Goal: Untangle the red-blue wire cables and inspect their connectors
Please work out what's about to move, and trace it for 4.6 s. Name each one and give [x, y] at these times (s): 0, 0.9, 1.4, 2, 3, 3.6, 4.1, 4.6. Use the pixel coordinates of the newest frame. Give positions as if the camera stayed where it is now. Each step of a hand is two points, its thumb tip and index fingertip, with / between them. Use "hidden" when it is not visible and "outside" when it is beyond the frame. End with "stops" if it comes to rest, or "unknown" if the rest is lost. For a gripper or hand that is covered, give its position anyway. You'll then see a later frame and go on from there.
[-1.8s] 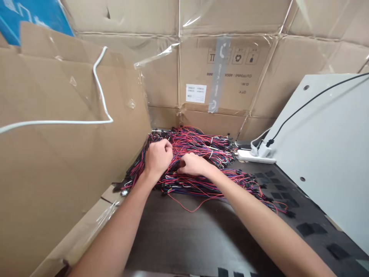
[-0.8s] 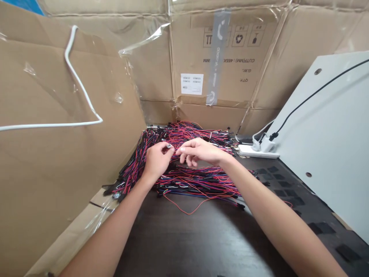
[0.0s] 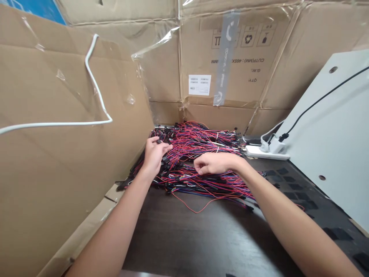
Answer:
red-blue wire harness with black sleeve and connectors: hidden [189, 151] [273, 140] [293, 127] [207, 168] [215, 175] [210, 178] [204, 181]
left hand: [167, 145]/[159, 137] [168, 132]/[162, 135] [207, 177]/[210, 166] [210, 174]/[213, 164] [188, 155]/[192, 149] [195, 160]/[193, 156] [202, 166]/[197, 160] [196, 155]/[191, 157]
right hand: [201, 172]/[201, 175] [184, 155]/[188, 159] [281, 72]/[286, 102] [280, 75]/[290, 110] [206, 175]/[215, 174] [211, 165]/[217, 168] [215, 164]/[209, 159] [200, 168]/[207, 171]

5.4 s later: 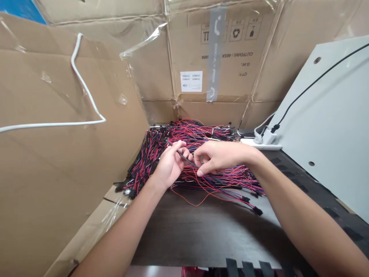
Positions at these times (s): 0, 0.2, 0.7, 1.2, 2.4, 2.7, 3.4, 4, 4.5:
red-blue wire harness with black sleeve and connectors: [201, 169] [196, 177] [193, 182] [183, 196] [190, 217] [187, 216] [192, 216] [191, 219] [195, 231]
left hand: [181, 142]/[184, 144] [172, 141]/[172, 150] [169, 142]/[166, 150] [149, 166]/[149, 166] [261, 228]/[259, 238] [259, 225]/[257, 237] [260, 220]/[261, 229] [260, 218]/[259, 224] [279, 231]/[264, 226]
right hand: [198, 175]/[203, 171] [196, 167]/[200, 167] [239, 206]/[241, 206] [266, 214]/[267, 216] [279, 224]/[277, 232] [283, 233]/[268, 227] [267, 224]/[268, 226] [266, 223]/[266, 219] [268, 222]/[268, 216]

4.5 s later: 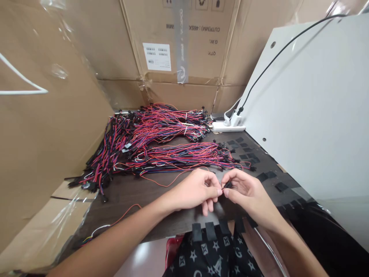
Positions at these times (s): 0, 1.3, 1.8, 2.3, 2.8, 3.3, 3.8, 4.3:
red-blue wire harness with black sleeve and connectors: [159, 211] [161, 202] [164, 195] [162, 197] [160, 202] [151, 207] [142, 202] [147, 204]
left hand: [229, 195]/[220, 194] [204, 189]/[205, 192] [207, 197]/[202, 195] [204, 196]/[204, 196] [203, 193]/[205, 195] [205, 189]/[206, 191] [199, 168]/[198, 174] [207, 177]/[208, 184]
right hand: [223, 190]/[224, 185] [187, 117]/[181, 111] [183, 114]/[180, 109] [186, 114]/[181, 109] [191, 123]/[183, 115] [190, 120]/[184, 113] [206, 164]/[204, 158] [208, 175]/[211, 170]

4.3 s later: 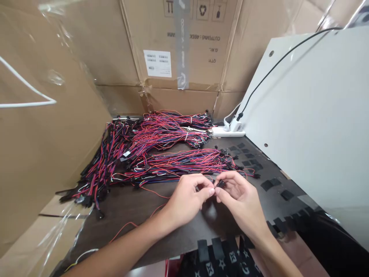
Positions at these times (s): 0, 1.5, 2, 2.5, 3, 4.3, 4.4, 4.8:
red-blue wire harness with black sleeve and connectors: [150, 222] [148, 218] [147, 220] [147, 218] [147, 218] [158, 213] stops
left hand: [213, 189]/[215, 196] [206, 190]/[208, 195] [208, 191]/[211, 196] [210, 192]/[209, 196] [212, 189]/[211, 193] [216, 191]/[215, 194] [218, 193]/[217, 196] [219, 194]/[217, 201]
right hand: [214, 187]/[217, 180] [215, 186]/[222, 179] [213, 187]/[218, 181] [212, 191]/[217, 183] [211, 185]/[222, 178] [221, 187]/[219, 190] stops

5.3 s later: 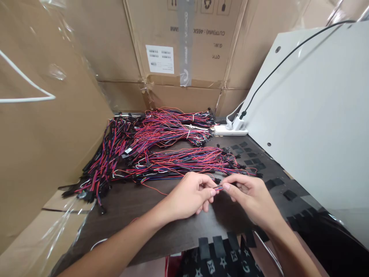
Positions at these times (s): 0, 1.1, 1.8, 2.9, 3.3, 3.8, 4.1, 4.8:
red-blue wire harness with black sleeve and connectors: [159, 214] [158, 217] [158, 213] [166, 210] [162, 209] [161, 204] [165, 204] [165, 206]
small black tape strip: [233, 240] [233, 240] hidden [239, 219] [221, 198] [214, 192] [218, 194] [216, 200]
left hand: [219, 192]/[217, 199] [217, 194]/[215, 199] [214, 194]/[214, 199] [210, 206]/[210, 210] [210, 202]/[213, 211] [208, 196]/[212, 204] [213, 202]/[215, 209] [212, 201]/[213, 209]
right hand: [222, 183]/[220, 190] [233, 190]/[230, 192] [272, 219]/[268, 224] [235, 217]/[242, 227] [224, 194]/[218, 199] [216, 188]/[210, 192] [223, 188]/[214, 191] [222, 199]/[224, 211]

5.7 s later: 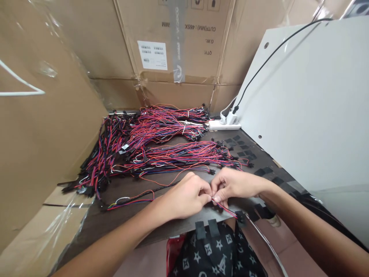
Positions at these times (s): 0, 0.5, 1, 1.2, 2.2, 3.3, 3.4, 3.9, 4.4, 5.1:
red-blue wire harness with black sleeve and connectors: [161, 198] [160, 197] [162, 197] [163, 197] [165, 202] [161, 198] [161, 199] [164, 203] [168, 184] [168, 185]
small black tape strip: [213, 199] [215, 190] [214, 184] [215, 185] [215, 188] [211, 192] [212, 192] [214, 190] [212, 180] [210, 183]
left hand: [207, 197]/[210, 205] [206, 191]/[210, 200] [212, 192]/[210, 198] [215, 194]/[211, 198] [215, 197]/[211, 195] [207, 197]/[210, 196] [209, 197]/[210, 196] [208, 194]/[206, 193] [207, 183]/[202, 195] [209, 188]/[213, 178]
right hand: [213, 204]/[217, 203] [218, 211]/[209, 196] [211, 188]/[217, 194] [210, 189]/[218, 195] [215, 193]/[222, 197] [217, 192]/[216, 197] [218, 191]/[217, 198] [220, 191]/[217, 193] [210, 181]/[211, 179] [212, 187]/[216, 187]

